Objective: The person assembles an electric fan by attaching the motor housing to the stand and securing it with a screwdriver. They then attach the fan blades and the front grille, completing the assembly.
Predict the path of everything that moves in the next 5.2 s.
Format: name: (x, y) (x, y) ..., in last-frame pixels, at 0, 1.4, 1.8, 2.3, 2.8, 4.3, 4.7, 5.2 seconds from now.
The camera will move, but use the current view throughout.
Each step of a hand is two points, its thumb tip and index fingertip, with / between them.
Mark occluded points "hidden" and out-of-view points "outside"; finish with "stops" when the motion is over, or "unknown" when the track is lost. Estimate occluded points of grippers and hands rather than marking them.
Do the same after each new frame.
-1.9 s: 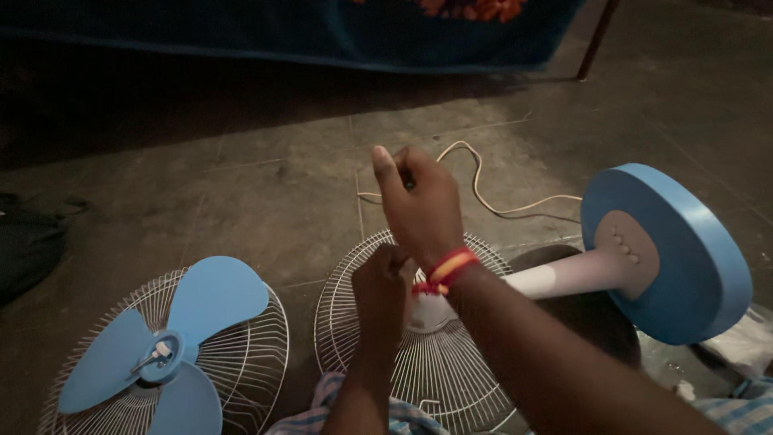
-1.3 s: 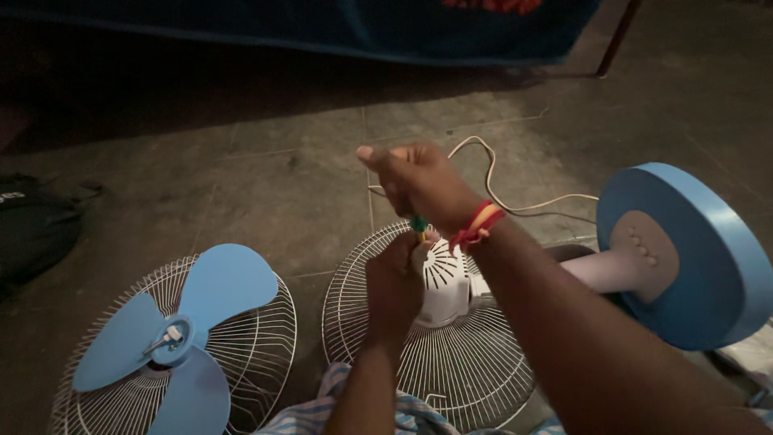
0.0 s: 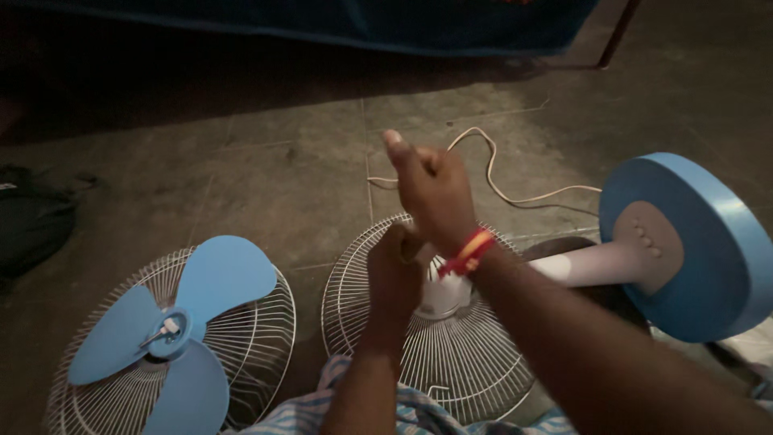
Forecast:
green-handled screwdriver: hidden (431, 213) (430, 202) (423, 191) (477, 186) (523, 290) (519, 293) (544, 317)
white fan motor housing with rear grille: (442, 290) (442, 290) (442, 290) (442, 290) (442, 290) (442, 290) (448, 272) (449, 263)
left hand: (418, 250)/(412, 244) (433, 243)/(428, 239) (430, 243)/(420, 227) (421, 245)/(419, 233) (417, 234)/(406, 230) (389, 274)/(387, 279) (435, 288)/(381, 260) (440, 285)/(389, 264)
right hand: (394, 140)/(413, 187) (421, 231)/(421, 190) (422, 207)/(422, 163) (407, 196)/(412, 152) (445, 184)/(452, 143) (498, 292)/(496, 269) (496, 294)/(495, 272) (520, 313)/(511, 306)

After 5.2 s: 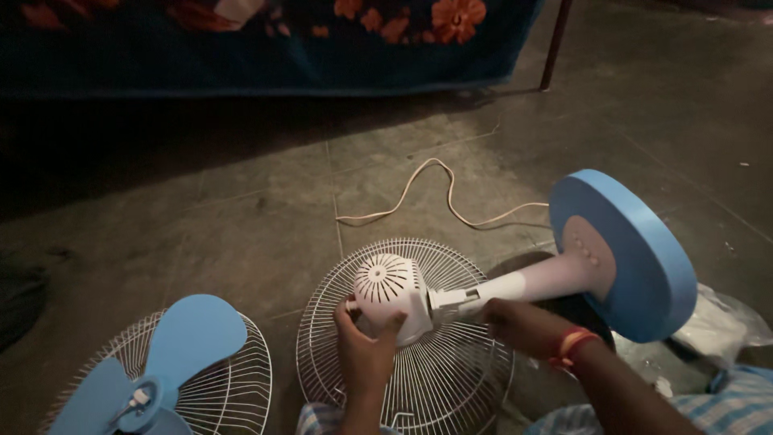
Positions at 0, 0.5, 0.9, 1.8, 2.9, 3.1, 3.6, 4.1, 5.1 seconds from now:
green-handled screwdriver: (508, 333) (534, 352) (557, 367) (557, 367) (557, 367) (557, 367) (557, 367) hidden hidden
white fan stand with blue base: (580, 266) (580, 266) (584, 271) (578, 274) (582, 259) (581, 257) (577, 261) (577, 269) (589, 288)
left hand: (403, 316)/(354, 300) (408, 321)/(357, 303) (411, 319)/(359, 301) (418, 317)/(372, 288) (418, 318)/(377, 287) (418, 317)/(378, 288) (423, 312)/(352, 291) (433, 324)/(431, 280) (419, 294)/(423, 292)
right hand: (488, 332)/(480, 325) (512, 338)/(508, 335) (518, 305)/(523, 295) (497, 304)/(496, 288) (503, 296)/(495, 276) (503, 299)/(492, 275) (504, 309)/(489, 278) (498, 310)/(484, 288) (494, 322)/(480, 283)

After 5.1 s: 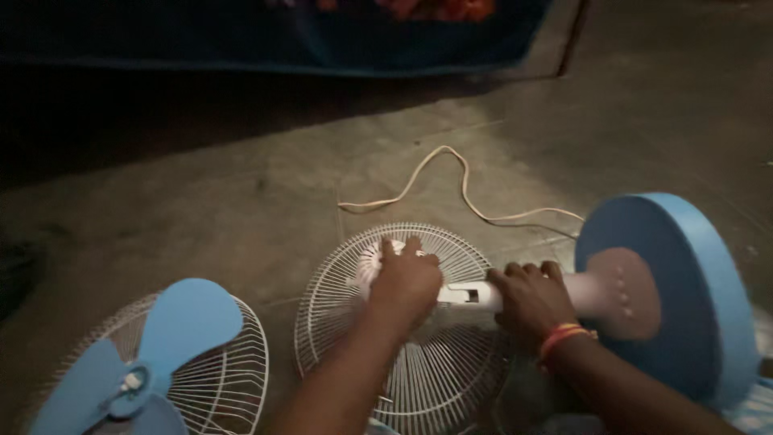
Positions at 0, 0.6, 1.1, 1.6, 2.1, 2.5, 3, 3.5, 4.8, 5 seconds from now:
white fan stand with blue base: (606, 295) (593, 285) (589, 278) (588, 285) (589, 283) (587, 277) stops
white fan motor housing with rear grille: (391, 284) (389, 281) (393, 292) (389, 296) (390, 295) (426, 298) (388, 306) stops
bolt with white knob: (132, 382) (132, 382) (132, 382) (132, 382) (132, 382) (132, 382) (132, 382) (139, 367) (353, 271) (449, 298)
left hand: (422, 289)/(426, 287) (445, 317)/(441, 271) (437, 310)/(416, 270) (427, 289)/(414, 272) (442, 287)/(421, 272) (437, 275)/(426, 262) (141, 374)/(142, 367) (76, 409)/(72, 394) (311, 284)/(314, 280) (414, 301)/(413, 294)
right hand: (498, 321)/(486, 281) (494, 315)/(478, 276) (493, 308)/(481, 285) (485, 305)/(471, 279) (492, 313)/(472, 278) (470, 315)/(456, 259) (283, 309)/(280, 282) (134, 370)/(129, 356) (341, 287)/(344, 262) (442, 309)/(440, 286)

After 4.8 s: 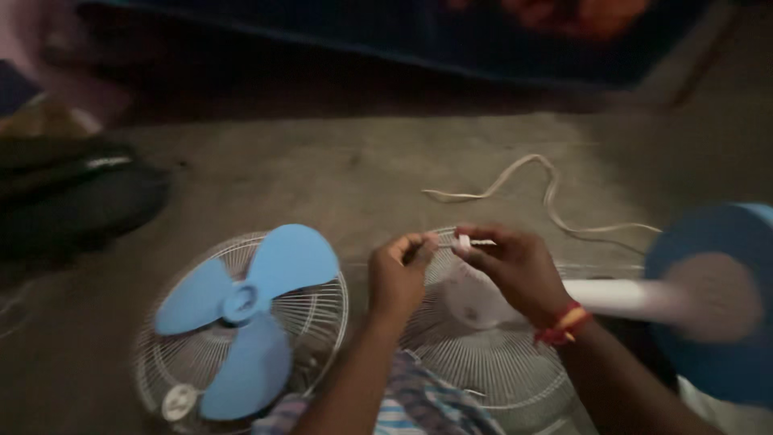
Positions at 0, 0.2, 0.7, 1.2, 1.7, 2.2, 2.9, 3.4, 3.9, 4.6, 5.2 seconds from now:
white fan motor housing with rear grille: (478, 292) (478, 292) (478, 292) (484, 280) (487, 282) (482, 278) stops
bolt with white knob: (461, 244) (549, 287) (554, 327) (551, 342) (555, 344) (553, 333) (537, 325) (542, 328) (544, 329) stops
left hand: (431, 244)/(430, 243) (524, 279)/(520, 274) (547, 315)/(547, 310) (538, 299)/(533, 291) (539, 301)/(538, 291) (538, 300)/(536, 284) (539, 294)/(538, 283) (537, 293)/(535, 281) (538, 298)/(535, 284) (544, 303)/(540, 284) (548, 306)/(538, 284)
right hand: (462, 251)/(461, 233) (551, 291)/(546, 273) (565, 341)/(568, 323) (550, 353)/(563, 345) (557, 350)/(566, 345) (552, 343)/(563, 338) (543, 332)/(545, 312) (551, 336)/(542, 316) (548, 334)/(541, 315) (546, 337)/(547, 325) (554, 339)/(555, 325)

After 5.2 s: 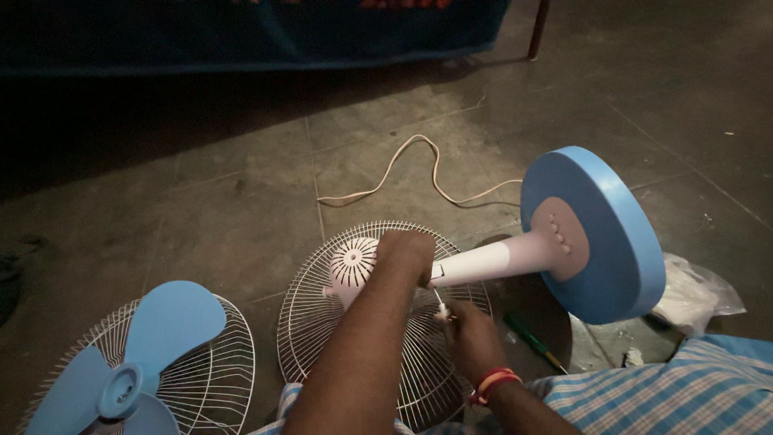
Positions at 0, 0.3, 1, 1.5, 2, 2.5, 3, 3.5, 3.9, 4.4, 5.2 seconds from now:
white fan stand with blue base: (548, 247) (548, 247) (548, 247) (544, 256) (548, 251) (547, 252) (549, 261) (549, 258) (546, 253) (537, 234) (543, 246)
bolt with white knob: (442, 311) (440, 310) (448, 309) (481, 256) hidden hidden hidden hidden hidden hidden hidden
left hand: (424, 290)/(415, 270) (424, 290)/(416, 270) (422, 288)/(416, 271) (413, 286)/(415, 276) (382, 306)/(313, 276) (384, 299)/(340, 265) (383, 306)/(341, 281) (404, 290)/(420, 293) (402, 274)/(423, 282) (404, 276)/(414, 274) (403, 274)/(417, 270)
right hand: (439, 318)/(441, 303) (435, 316)/(434, 309) (445, 312)/(446, 308) (472, 251)/(469, 250) (470, 297)/(463, 251) (462, 287)/(454, 252) (459, 293)/(446, 260) (461, 286)/(449, 256) (458, 282)/(442, 252) (460, 268)/(437, 249) (482, 268)/(472, 236)

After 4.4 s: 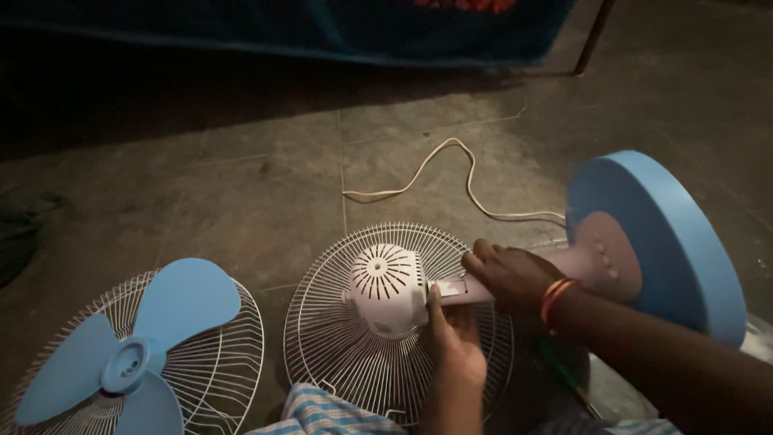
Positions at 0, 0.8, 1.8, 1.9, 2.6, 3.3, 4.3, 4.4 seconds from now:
white fan stand with blue base: (592, 263) (594, 276) (595, 268) (587, 268) (582, 278) (593, 271) (591, 259) (590, 260)
left hand: (432, 289)/(440, 286) (430, 287)/(442, 282) (430, 282)/(454, 278) (429, 284)/(456, 277) (481, 319)/(459, 326) (446, 299)/(431, 276) (479, 300)/(465, 288) (478, 306)/(463, 290)
right hand: (495, 288)/(472, 265) (520, 291)/(514, 255) (495, 293)/(496, 250) (517, 284)/(512, 264) (534, 291)/(517, 304) (544, 271)/(528, 270) (530, 267)/(521, 270) (529, 269)/(518, 269)

